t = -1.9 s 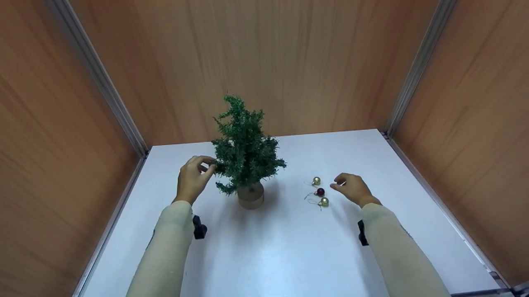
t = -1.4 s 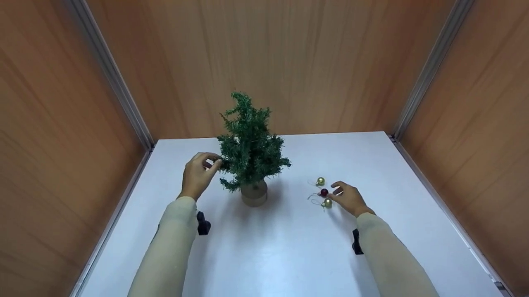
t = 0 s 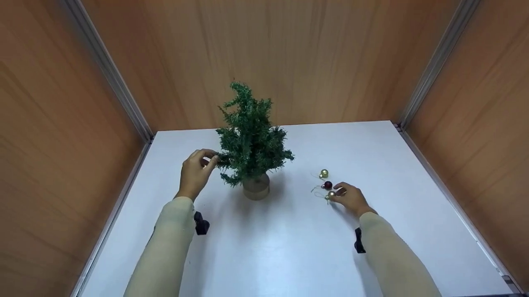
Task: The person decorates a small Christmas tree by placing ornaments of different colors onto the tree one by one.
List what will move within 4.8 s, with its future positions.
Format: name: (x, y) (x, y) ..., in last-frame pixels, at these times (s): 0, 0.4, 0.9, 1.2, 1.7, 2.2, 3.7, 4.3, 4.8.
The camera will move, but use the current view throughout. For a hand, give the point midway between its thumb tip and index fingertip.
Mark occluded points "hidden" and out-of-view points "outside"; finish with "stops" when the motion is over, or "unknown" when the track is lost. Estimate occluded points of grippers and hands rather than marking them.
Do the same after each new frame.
small gold ball ornament: (331, 195) (331, 196) (332, 196) (332, 195) (334, 195) (333, 193) (334, 177) (331, 173) (329, 171)
right hand: (328, 193) (329, 196) (329, 197) (330, 197) (331, 197) (331, 193) (330, 177) (326, 173) (324, 171)

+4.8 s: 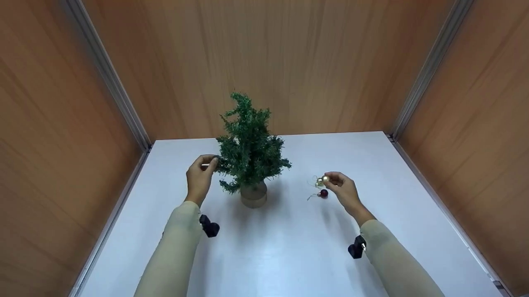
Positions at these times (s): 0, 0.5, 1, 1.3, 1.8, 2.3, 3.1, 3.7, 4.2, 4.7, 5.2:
small gold ball ornament: (325, 179) (319, 178) (316, 178) (312, 178) (307, 177) (303, 176) (298, 177) (293, 178) (291, 178) stops
right hand: (320, 179) (314, 177) (311, 177) (308, 178) (302, 177) (297, 177) (292, 177) (288, 178) (286, 178) (284, 179) (282, 179)

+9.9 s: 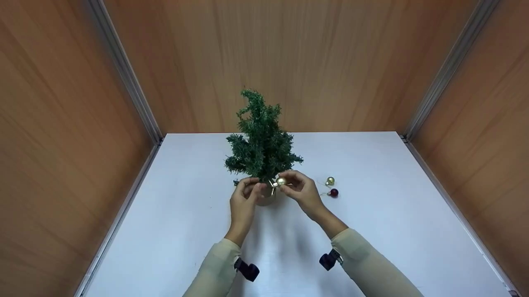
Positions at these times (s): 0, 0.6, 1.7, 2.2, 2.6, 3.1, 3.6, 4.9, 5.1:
small gold ball ornament: (281, 181) (280, 185) (273, 195) (271, 199) (270, 200) (267, 203) (267, 204) (263, 203) (269, 199)
right hand: (276, 181) (275, 184) (270, 194) (268, 198) (267, 201) (265, 201) (264, 192) (260, 189) (261, 187)

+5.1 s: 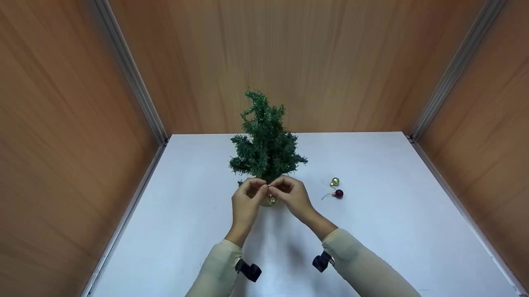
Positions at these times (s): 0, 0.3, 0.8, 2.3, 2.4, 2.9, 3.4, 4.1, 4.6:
small gold ball ornament: (273, 200) (271, 199) (268, 202) (263, 196) (265, 193) (260, 192) (256, 187) stops
left hand: (262, 184) (261, 184) (258, 183) (253, 181) (252, 180) (248, 172) (246, 169) (247, 165) (247, 161)
right hand: (265, 188) (264, 187) (260, 186) (256, 179) (255, 179) (254, 174) (253, 171) (254, 168) (255, 164)

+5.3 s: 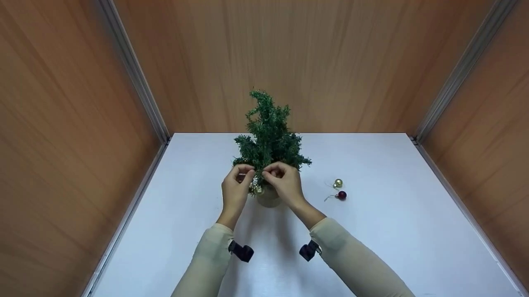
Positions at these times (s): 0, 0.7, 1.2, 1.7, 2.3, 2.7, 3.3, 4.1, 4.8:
left hand: (250, 169) (245, 173) (242, 177) (239, 181) (240, 183) (240, 180) (238, 177) stops
right hand: (260, 172) (265, 176) (277, 174) (289, 170) (304, 166) (313, 165) (323, 167) (340, 177) (341, 184)

